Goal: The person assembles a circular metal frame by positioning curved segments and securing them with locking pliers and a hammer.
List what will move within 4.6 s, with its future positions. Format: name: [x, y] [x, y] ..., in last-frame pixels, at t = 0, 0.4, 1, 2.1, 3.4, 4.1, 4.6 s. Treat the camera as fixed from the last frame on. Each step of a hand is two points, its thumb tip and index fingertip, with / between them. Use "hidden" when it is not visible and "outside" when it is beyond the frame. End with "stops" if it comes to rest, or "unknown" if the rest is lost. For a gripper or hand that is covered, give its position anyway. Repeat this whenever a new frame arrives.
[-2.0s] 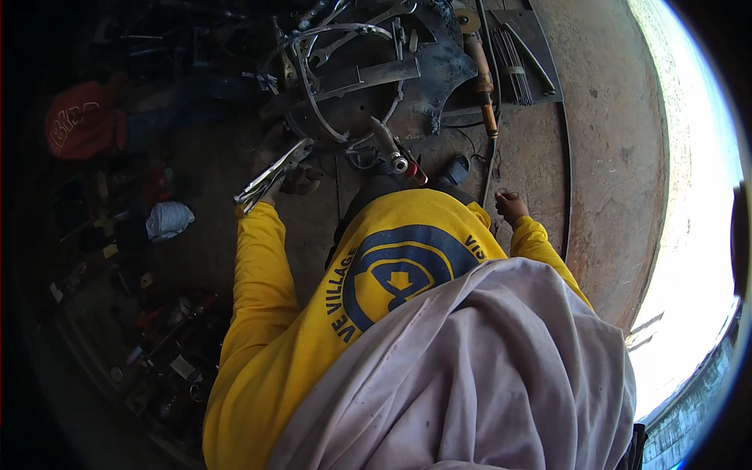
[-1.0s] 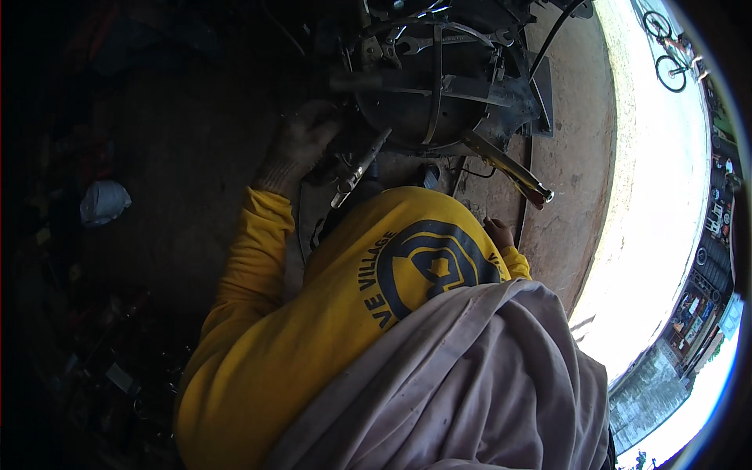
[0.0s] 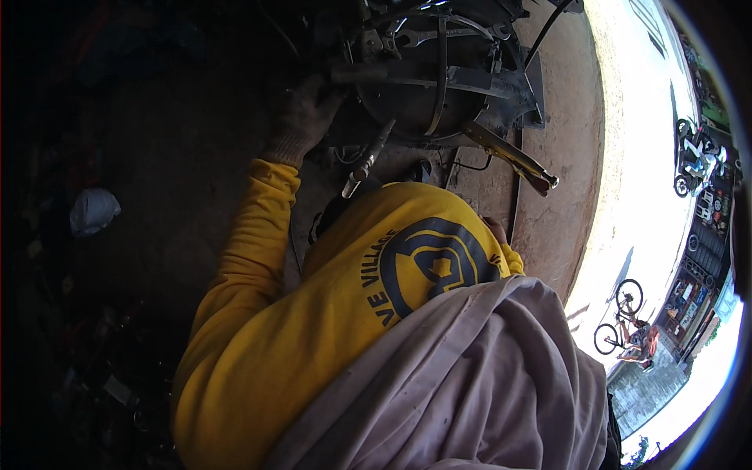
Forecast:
left hand: [343, 95]/[330, 85] [349, 88]/[333, 67] [348, 87]/[334, 68] [328, 87]/[367, 59] [328, 44]/[352, 34] [332, 39]/[351, 33] [333, 38]/[348, 34]
right hand: [477, 213]/[473, 217] [481, 208]/[479, 210] [474, 213]/[475, 215] [398, 284]/[398, 288] [354, 283]/[350, 287] [349, 282]/[345, 284] [354, 278]/[351, 281]

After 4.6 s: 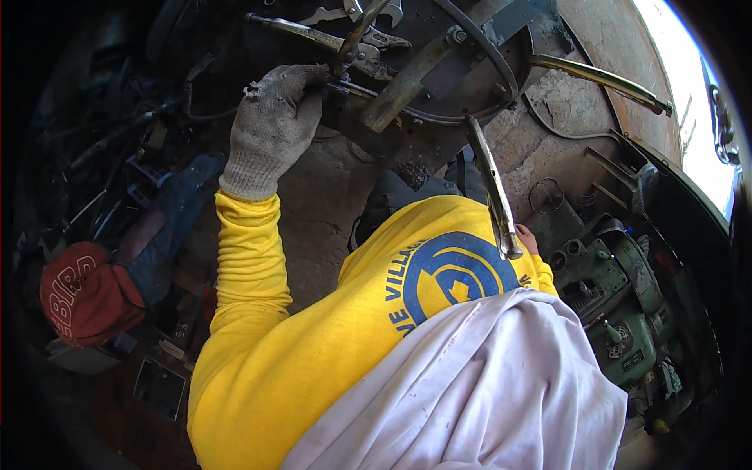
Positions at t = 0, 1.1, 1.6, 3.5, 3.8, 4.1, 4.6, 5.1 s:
metal-handled hammer: hidden hidden hidden [400, 260] [448, 182] [428, 131] [422, 74] [438, 48]
silver locking pliers: [324, 40] [324, 40] [324, 40] [324, 40] [365, 40] outside [328, 0] [328, 0]
left hand: [317, 93]/[324, 74] [336, 118]/[352, 83] [267, 49]/[263, 28] [278, 111]/[281, 80] [349, 38]/[359, 9] [349, 2]/outside [352, 91]/[347, 61] [355, 91]/[348, 62]
right hand: [510, 222]/[508, 224] [510, 213]/[509, 216] [509, 206]/[508, 208] [471, 329]/[471, 285] [488, 267]/[501, 217] [473, 206]/[480, 161] [475, 131]/[466, 99] [479, 128]/[473, 96]

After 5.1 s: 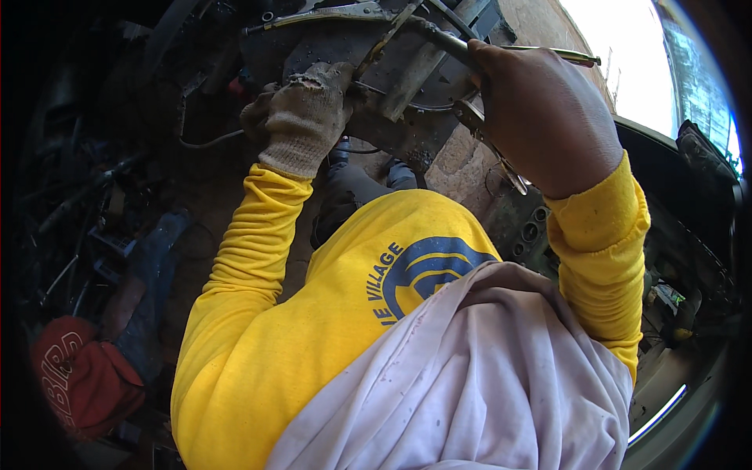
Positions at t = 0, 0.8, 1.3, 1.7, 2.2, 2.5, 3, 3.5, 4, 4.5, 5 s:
metal-handled hammer: [449, 43] [454, 40] [415, 103] [459, 35] [427, 85] [461, 53] [433, 80] [437, 68] [434, 81] [447, 62] [546, 90]
left hand: [354, 95]/[345, 71] [353, 94]/[343, 68] [350, 96]/[343, 69] [348, 94]/[342, 70] [347, 98]/[343, 73] [346, 98]/[343, 75] [341, 101]/[341, 81] [342, 100]/[345, 79] [344, 100]/[346, 80] [342, 97]/[347, 77] [335, 89]/[337, 69]
right hand: [489, 93]/[475, 75] [494, 86]/[477, 64] [481, 108]/[460, 89] [500, 77]/[481, 57] [487, 113]/[461, 88] [513, 93]/[492, 67] [492, 121]/[471, 92] [496, 109]/[473, 80] [492, 112]/[471, 88] [490, 107]/[468, 85] [599, 159]/[595, 112]

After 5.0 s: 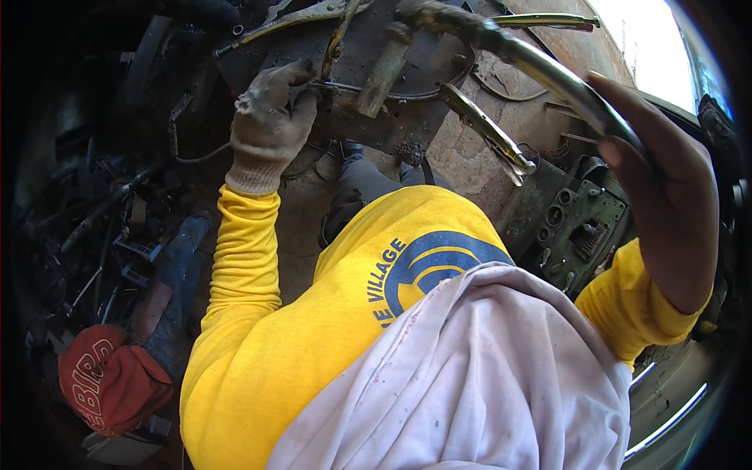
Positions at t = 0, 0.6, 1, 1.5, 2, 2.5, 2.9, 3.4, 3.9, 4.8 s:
metal-handled hammer: [529, 61] [629, 117] [590, 62] outside outside outside outside outside outside outside
left hand: [309, 91]/[307, 72] [318, 116]/[297, 109] [320, 103]/[298, 110] [347, 104]/[326, 110] [351, 105]/[321, 116] stops
right hand: [605, 145]/[595, 83] [622, 128]/[613, 116] [593, 92]/[591, 83] outside outside outside outside outside unknown

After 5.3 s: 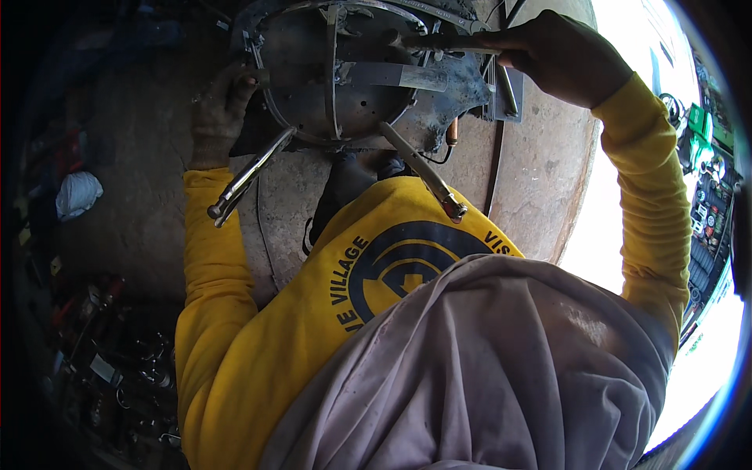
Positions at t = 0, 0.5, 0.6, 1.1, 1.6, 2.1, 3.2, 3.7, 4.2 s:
metal-handled hammer: [452, 42] [445, 47] [453, 49] [513, 29] outside outside hidden hidden hidden
left hand: [255, 80]/[243, 68] [252, 81]/[242, 68] [254, 81]/[242, 67] [256, 79]/[243, 67] [254, 80]/[239, 69] [178, 162]/[179, 154] [383, 301]/[395, 260] [312, 252]/[296, 227] [369, 275]/[360, 248]
right hand: [513, 55]/[465, 40] [509, 55]/[466, 42] [511, 56]/[468, 43] [592, 55]/[572, 30] outside outside [468, 279]/[461, 235] [449, 282]/[428, 230] [353, 260]/[347, 212]

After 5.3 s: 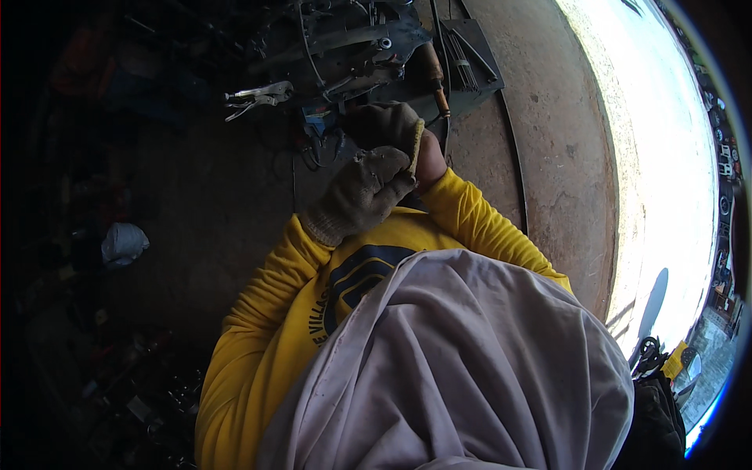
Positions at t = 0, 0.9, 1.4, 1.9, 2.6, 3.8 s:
left hand: [410, 180]/[407, 170] [395, 162]/[390, 152] [383, 152]/[385, 151] [392, 146]/[384, 142] [393, 145]/[386, 142] [353, 275]/[346, 282]
right hand: [383, 128]/[367, 114] [365, 143]/[357, 141] [346, 191]/[342, 181] [340, 175]/[340, 164] [363, 181]/[364, 178] [391, 87]/[388, 83]

